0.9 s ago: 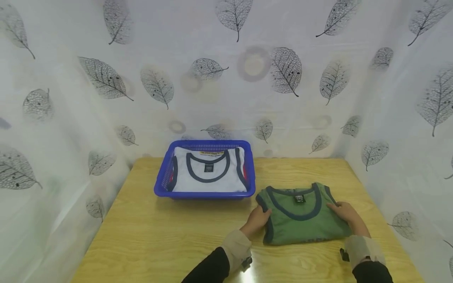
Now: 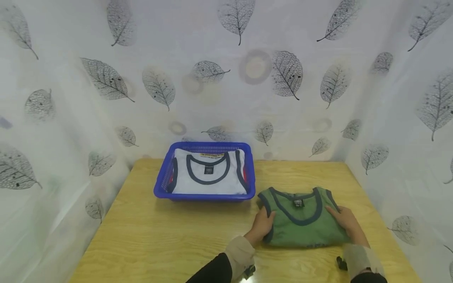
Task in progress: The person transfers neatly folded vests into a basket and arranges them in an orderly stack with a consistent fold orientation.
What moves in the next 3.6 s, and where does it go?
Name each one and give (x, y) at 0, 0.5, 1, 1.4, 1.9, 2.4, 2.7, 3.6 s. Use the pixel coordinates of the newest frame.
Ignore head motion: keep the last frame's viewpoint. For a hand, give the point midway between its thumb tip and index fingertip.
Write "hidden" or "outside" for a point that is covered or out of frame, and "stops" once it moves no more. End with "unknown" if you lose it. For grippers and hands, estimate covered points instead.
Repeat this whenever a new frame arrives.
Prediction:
folded green vest with dark trim: (303, 220) (311, 213) (297, 195) (269, 183) (238, 175) (217, 171) (211, 170) (208, 172)
left hand: (273, 209) (277, 200) (260, 183) (232, 173) (203, 166) (183, 163) (175, 162) (174, 165)
right hand: (330, 208) (343, 202) (331, 186) (303, 172) (271, 162) (248, 159) (242, 159) (238, 163)

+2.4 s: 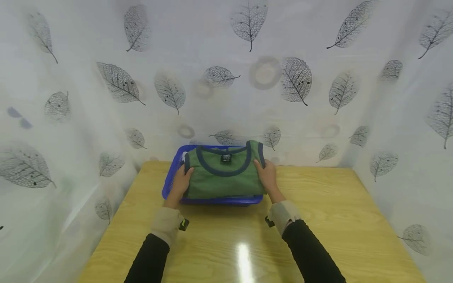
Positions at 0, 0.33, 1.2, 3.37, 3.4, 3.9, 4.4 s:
folded green vest with dark trim: (225, 174) (218, 173) (216, 175) (213, 179) stops
left hand: (191, 166) (184, 165) (182, 167) (184, 177) (184, 177) (183, 170) (187, 170)
right hand: (256, 163) (250, 163) (245, 167) (242, 172) (242, 172) (243, 166) (243, 165)

